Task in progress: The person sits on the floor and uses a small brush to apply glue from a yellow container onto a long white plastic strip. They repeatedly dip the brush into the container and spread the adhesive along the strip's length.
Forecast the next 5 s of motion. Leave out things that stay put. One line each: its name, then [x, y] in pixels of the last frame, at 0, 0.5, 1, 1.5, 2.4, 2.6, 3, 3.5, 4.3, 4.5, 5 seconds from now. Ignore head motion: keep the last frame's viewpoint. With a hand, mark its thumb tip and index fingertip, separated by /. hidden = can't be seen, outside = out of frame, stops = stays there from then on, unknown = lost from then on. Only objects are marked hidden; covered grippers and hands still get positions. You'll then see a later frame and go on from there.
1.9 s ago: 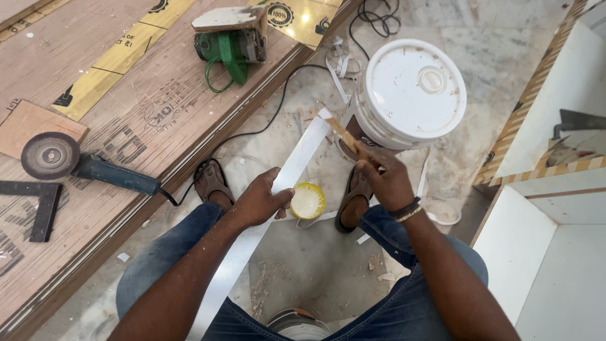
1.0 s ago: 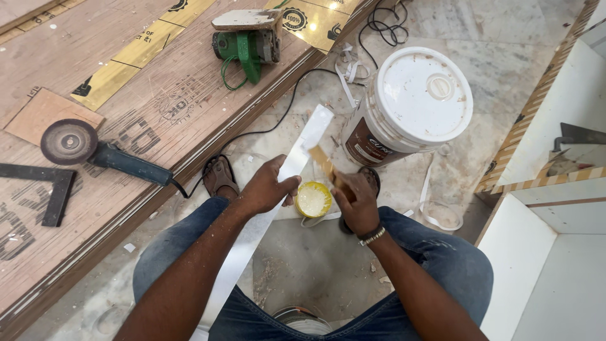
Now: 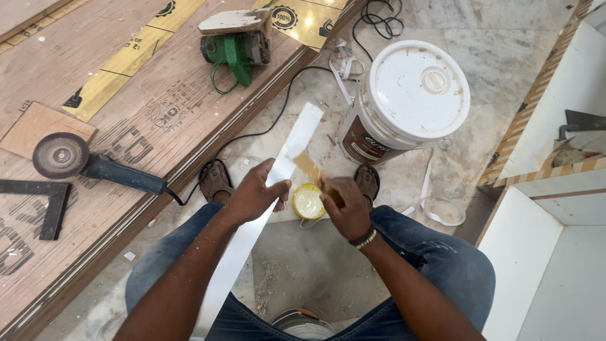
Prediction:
long white plastic strip: [255, 221] [259, 227] [263, 230] [266, 232] [280, 238] [276, 238] [270, 230] [280, 213] [282, 214] [280, 214] [287, 211]
flat gold and white glue spreader: [330, 191] [369, 168] [385, 160] [389, 159] [376, 166] [379, 166] [352, 177] [356, 163] [351, 199] [342, 192] [337, 191]
left hand: [290, 181]/[290, 171] [296, 187]/[296, 177] [301, 192]/[301, 186] [306, 195]/[306, 186] [318, 211]/[321, 199] [315, 205]/[317, 198] [313, 193]/[313, 188] [318, 175]/[318, 167] [316, 183]/[316, 165] [318, 183]/[316, 165] [323, 181]/[317, 164]
right hand: [323, 194]/[328, 180] [359, 170]/[366, 154] [374, 162]/[383, 144] [381, 160]/[388, 144] [375, 155]/[367, 149] [380, 157]/[372, 148] [359, 169]/[351, 154] [348, 167]/[359, 146] [359, 193]/[349, 182] [329, 182]/[324, 181] [326, 178]/[323, 176]

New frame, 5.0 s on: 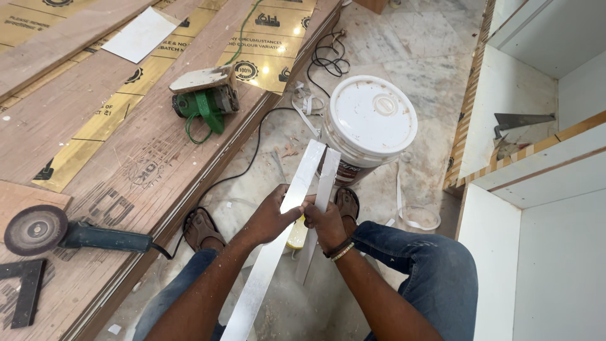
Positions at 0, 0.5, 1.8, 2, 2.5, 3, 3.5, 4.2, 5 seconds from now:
long white plastic strip: [274, 243] [287, 221] [271, 242] [267, 249] [268, 246] [266, 245] [268, 249] [270, 249] [263, 263]
flat gold and white glue spreader: [318, 216] [329, 188] [359, 166] [357, 165] [336, 173] [344, 210] [359, 172] [324, 179] [340, 191]
left hand: [303, 208]/[296, 194] [305, 204]/[306, 206] [301, 204]/[298, 203] [302, 206]/[298, 202] [302, 207]/[298, 201] [302, 206]/[296, 198] [305, 213]/[298, 200] [307, 214]/[300, 202] [301, 218]/[290, 196]
right hand: [306, 205]/[302, 205] [322, 173]/[320, 171] [355, 153]/[350, 139] [349, 145]/[345, 135] [322, 167]/[320, 151] [338, 215]/[339, 200] [350, 149]/[348, 137] [315, 179]/[317, 163] [339, 182]/[334, 173]

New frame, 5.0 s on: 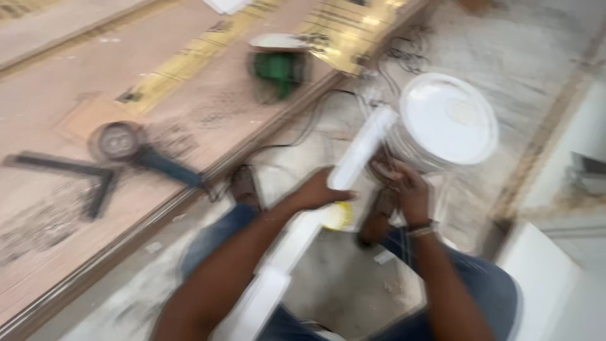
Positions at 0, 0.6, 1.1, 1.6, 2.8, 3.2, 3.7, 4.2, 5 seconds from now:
long white plastic strip: [305, 227] outside outside [316, 231] [318, 225] [313, 224] [315, 220] [320, 220] [322, 219]
flat gold and white glue spreader: [398, 185] hidden hidden [382, 193] [429, 183] [395, 178] [406, 204] [400, 197] [413, 203]
left hand: [355, 197]/[347, 174] [360, 172]/[360, 153] [370, 180]/[370, 157] [361, 206]/[352, 181] [359, 193]/[359, 169] [358, 189]/[354, 165] [359, 188]/[355, 162] [366, 190]/[363, 166] [367, 195]/[363, 174]

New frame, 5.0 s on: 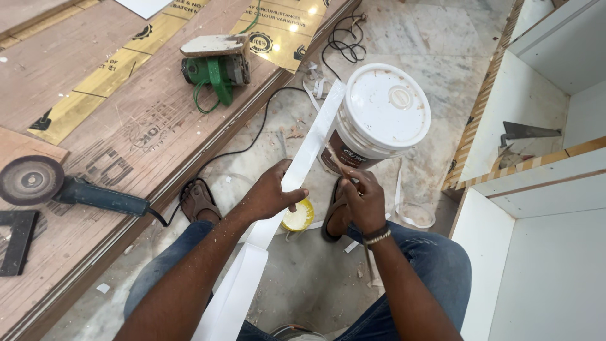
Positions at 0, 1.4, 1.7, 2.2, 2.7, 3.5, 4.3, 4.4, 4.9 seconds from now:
long white plastic strip: [267, 225] [274, 223] [277, 217] [272, 231] [269, 232] [275, 231] [278, 231] stops
flat gold and white glue spreader: [353, 191] [318, 207] [324, 195] [353, 201] [348, 231] [326, 250] [323, 255] [323, 257] [332, 256]
left hand: [306, 193]/[300, 172] [310, 189]/[305, 172] [312, 186]/[309, 179] [314, 186]/[307, 185] [311, 194]/[301, 189] [316, 192]/[306, 184] [319, 193]/[307, 186] [318, 192]/[307, 185] [322, 195]/[312, 188]
right hand: [343, 185]/[344, 173] [307, 190]/[308, 188] [310, 182]/[318, 180] [343, 184]/[338, 187] [301, 218]/[303, 214] [312, 251]/[316, 239] [317, 244]/[312, 245] [319, 241]/[312, 243] [322, 228]/[315, 236]

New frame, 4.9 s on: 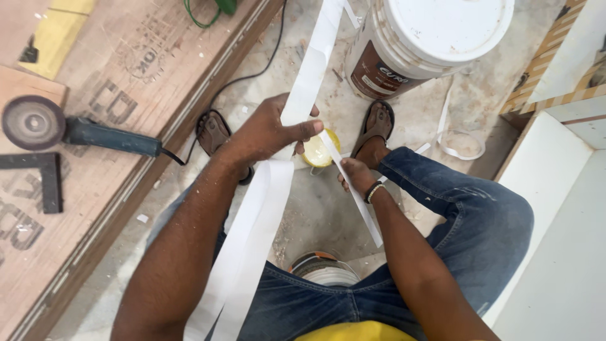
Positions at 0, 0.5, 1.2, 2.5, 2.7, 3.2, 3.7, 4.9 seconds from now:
long white plastic strip: [274, 172] [271, 171] [273, 167] [276, 158] [275, 159] [275, 155] [292, 128] [291, 141]
flat gold and white glue spreader: [352, 188] [378, 116] [395, 125] [340, 98] [344, 128] [324, 123] [350, 80] [384, 63]
left hand: [321, 129]/[313, 119] [322, 130]/[315, 118] [320, 130]/[313, 118] [318, 137]/[312, 118] [318, 136]/[311, 117] [318, 135]/[309, 102] [318, 122]/[316, 119] [325, 141]/[316, 106]
right hand: [342, 158]/[335, 166] [381, 102]/[372, 83] [379, 120]/[369, 97] [331, 102]/[328, 77] [335, 132]/[334, 107] [308, 115]/[308, 115] [333, 65]/[333, 71] [376, 40]/[369, 45]

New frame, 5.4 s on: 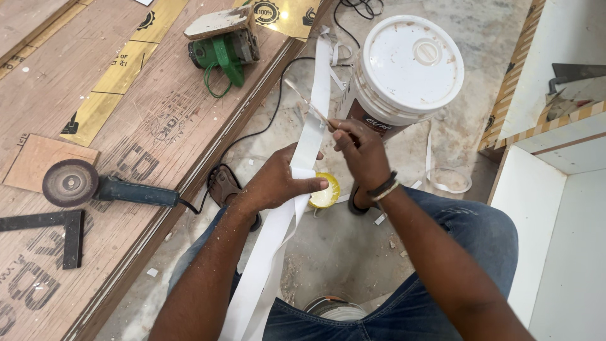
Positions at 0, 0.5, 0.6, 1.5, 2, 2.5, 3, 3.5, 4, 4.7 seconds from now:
long white plastic strip: [294, 192] [294, 197] [295, 197] [296, 199] [292, 202] [290, 200] [288, 196] [284, 207] [286, 212] [296, 218]
flat gold and white glue spreader: [339, 134] [375, 165] [377, 157] [371, 200] [339, 168] [369, 200] [364, 186] [353, 209] [347, 203] hidden
left hand: [328, 188]/[316, 158] [327, 187]/[317, 156] [328, 188]/[318, 157] [327, 192]/[317, 152] [325, 194]/[313, 158] [324, 192]/[314, 153] [320, 185]/[311, 145] [323, 189]/[309, 151] [320, 198]/[315, 172] [321, 225]/[301, 183]
right hand: [337, 134]/[332, 124] [371, 166]/[369, 153] [368, 149]/[364, 137] [363, 199]/[367, 181] [332, 170]/[333, 153] [362, 196]/[363, 179] [353, 176]/[355, 163] [338, 208]/[341, 200] [332, 160]/[310, 147] [339, 162]/[311, 134]

